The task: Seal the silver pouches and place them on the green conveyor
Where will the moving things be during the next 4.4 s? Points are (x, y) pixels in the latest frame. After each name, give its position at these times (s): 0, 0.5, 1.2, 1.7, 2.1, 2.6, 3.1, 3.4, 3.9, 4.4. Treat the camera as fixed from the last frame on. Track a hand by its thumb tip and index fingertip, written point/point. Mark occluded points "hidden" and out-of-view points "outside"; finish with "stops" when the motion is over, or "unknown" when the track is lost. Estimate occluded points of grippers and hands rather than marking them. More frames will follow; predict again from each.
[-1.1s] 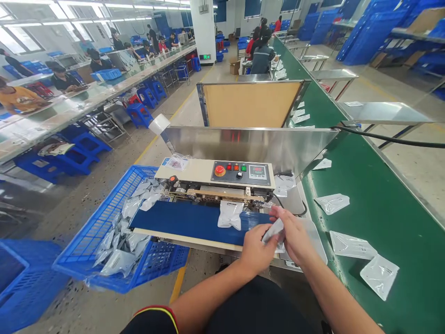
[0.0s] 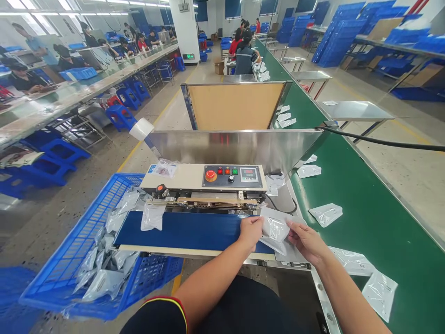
silver pouch: (275, 228) (247, 219) (250, 235) hidden hidden hidden hidden hidden hidden hidden
bunch of silver pouches: hidden hidden outside outside outside outside outside outside (308, 266) (290, 240)
silver pouch: hidden hidden (355, 279) (355, 279) (355, 279) (380, 322) outside (386, 307) (285, 230) (257, 222)
left hand: (268, 216)/(268, 222) (241, 208)/(241, 211) (301, 243)/(289, 235) (388, 309)/(352, 286) (387, 314)/(361, 299) (405, 327)/(392, 306) (399, 331)/(400, 332) (369, 295)/(368, 289) (275, 222)/(275, 233) (253, 210)/(251, 218)
right hand: (284, 220)/(286, 225) (259, 208)/(263, 215) outside outside unknown

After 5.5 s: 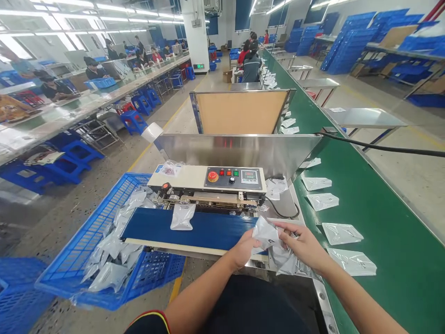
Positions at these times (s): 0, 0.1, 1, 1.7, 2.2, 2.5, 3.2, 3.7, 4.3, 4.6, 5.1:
bunch of silver pouches: (291, 257) (288, 259) (299, 254) (288, 239) (296, 247) (290, 254) (279, 238) (294, 237) (305, 257) hidden hidden
silver pouch: (266, 232) (268, 233) (274, 228) (248, 221) (213, 218) (213, 218) (213, 218) hidden hidden hidden hidden
silver pouch: hidden hidden hidden hidden (273, 223) (275, 229) (248, 223) (211, 219) stops
silver pouch: hidden hidden hidden hidden hidden hidden hidden (266, 223) (275, 224) (255, 219) (197, 201)
silver pouch: hidden hidden hidden hidden hidden hidden hidden hidden hidden (285, 240) (264, 227)
left hand: (263, 243)/(268, 232) (264, 244)/(271, 235) (262, 222)/(266, 237) (241, 212)/(242, 221) (274, 233)/(275, 228) (273, 228)/(272, 242) (242, 212)/(242, 218) (274, 233)/(272, 228) (268, 220)/(266, 231) (252, 213)/(252, 222) (267, 231)/(267, 225)
right hand: (274, 231)/(270, 228) (274, 234)/(271, 235) (286, 231)/(291, 240) (266, 211)/(279, 222) (278, 210)/(275, 207) (281, 228)/(281, 232) (266, 210)/(269, 217) (281, 202)/(282, 210) (281, 222)/(287, 230) (264, 211)/(270, 218) (278, 211)/(270, 209)

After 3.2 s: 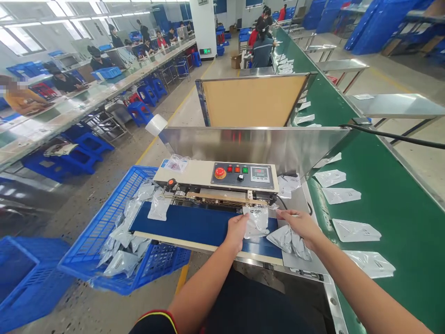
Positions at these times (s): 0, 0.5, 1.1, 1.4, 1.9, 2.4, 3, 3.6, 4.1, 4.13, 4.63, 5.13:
bunch of silver pouches: (290, 240) (307, 242) (318, 262) hidden hidden hidden hidden hidden hidden hidden hidden hidden
silver pouch: (256, 223) (218, 217) (218, 217) (218, 217) (218, 217) hidden hidden hidden hidden hidden hidden hidden
silver pouch: hidden (286, 240) (292, 235) (267, 225) (202, 208) (202, 208) (202, 208) hidden hidden hidden hidden hidden
silver pouch: hidden hidden hidden (297, 244) (276, 231) (286, 231) (247, 216) (254, 239) hidden hidden hidden hidden
bunch of silver pouches: hidden hidden hidden hidden hidden hidden hidden (382, 306) (382, 306) (382, 306) (388, 333) outside
left hand: (250, 210)/(250, 217) (286, 238)/(282, 230) (278, 220)/(275, 231) (261, 212)/(260, 220) (277, 234)/(278, 226) (274, 219)/(266, 233) (239, 207)/(239, 213) (287, 238)/(277, 227) outside/(385, 318) outside/(391, 325) outside outside
right hand: (276, 210)/(279, 217) (295, 203)/(294, 211) (293, 224)/(299, 231) (274, 210)/(280, 217) (292, 214)/(281, 210) (294, 223)/(294, 230) (287, 239)/(282, 247) outside unknown

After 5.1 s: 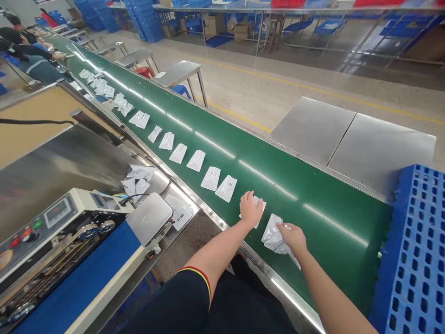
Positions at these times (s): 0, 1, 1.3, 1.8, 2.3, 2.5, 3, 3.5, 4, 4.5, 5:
bunch of silver pouches: (277, 237) (240, 203) (221, 190) (212, 182) (150, 185) (146, 185) (147, 182) (151, 181) (153, 182) (162, 190) (168, 194)
bunch of silver pouches: (256, 210) (224, 193) (208, 176) (200, 177) (137, 197) (135, 198) (133, 197) (132, 192) (135, 192) (143, 191) (140, 185)
left hand: (260, 200)/(254, 191) (227, 184)/(224, 182) (204, 169)/(203, 167) (195, 168)/(195, 169) (131, 188)/(123, 190) (138, 190)/(117, 196) (124, 192)/(108, 191) (141, 194)/(143, 184) (154, 195)/(154, 184) (163, 203)/(169, 191) (147, 184)/(152, 182)
right hand: (277, 221)/(279, 226) (236, 193)/(242, 194) (217, 182)/(222, 183) (210, 176)/(214, 177) (145, 184)/(146, 182) (139, 191)/(137, 181) (147, 191)/(159, 166) (145, 197)/(142, 178) (147, 192)/(161, 172) (171, 185)/(171, 187) (173, 197)/(179, 192)

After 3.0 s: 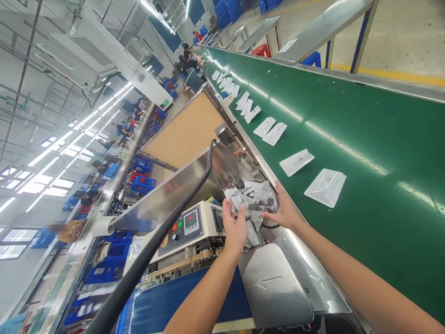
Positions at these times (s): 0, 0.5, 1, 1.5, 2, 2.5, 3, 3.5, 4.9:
bunch of silver pouches: (260, 199) (261, 194) (265, 200) (279, 220) (282, 223) (267, 211) stops
bunch of silver pouches: (238, 202) (239, 197) (240, 196) (248, 198) (250, 197) (245, 207) stops
silver pouch: (325, 187) (325, 187) (325, 187) (325, 187) (325, 187) (422, 267) (313, 330) outside outside
silver pouch: (296, 162) (296, 162) (296, 162) (296, 162) (296, 162) (296, 162) (296, 162) (296, 162) (350, 276)
left hand: (238, 206)/(224, 197) (254, 217)/(257, 203) (265, 219)/(267, 203) (276, 236)/(286, 223) (272, 219)/(275, 212) (230, 260)/(234, 252) outside/(244, 315) (227, 297)/(242, 291) (167, 308)/(175, 302)
right hand: (259, 212)/(277, 180) (253, 214)/(253, 188) (261, 216)/(276, 188) (298, 222)/(289, 216) (291, 235)/(297, 224) (356, 230)/(360, 227) unknown

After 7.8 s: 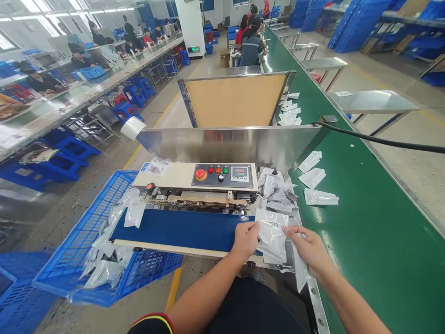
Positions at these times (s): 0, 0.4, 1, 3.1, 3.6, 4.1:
silver pouch: (272, 232) (245, 224) (201, 221) hidden hidden hidden
silver pouch: (301, 266) (269, 249) (248, 245) (166, 214) (166, 214) hidden
silver pouch: (321, 197) (321, 197) (321, 197) (318, 203) (270, 229) (229, 223)
left hand: (262, 219)/(256, 238) (240, 209)/(238, 223) (251, 231)/(259, 233) (215, 237)/(213, 234) (261, 217)/(254, 234) (224, 215)/(224, 217)
right hand: (282, 226)/(285, 234) (254, 214)/(260, 218) (267, 217)/(263, 209) (326, 210)/(328, 211) (278, 225)/(282, 231) unknown

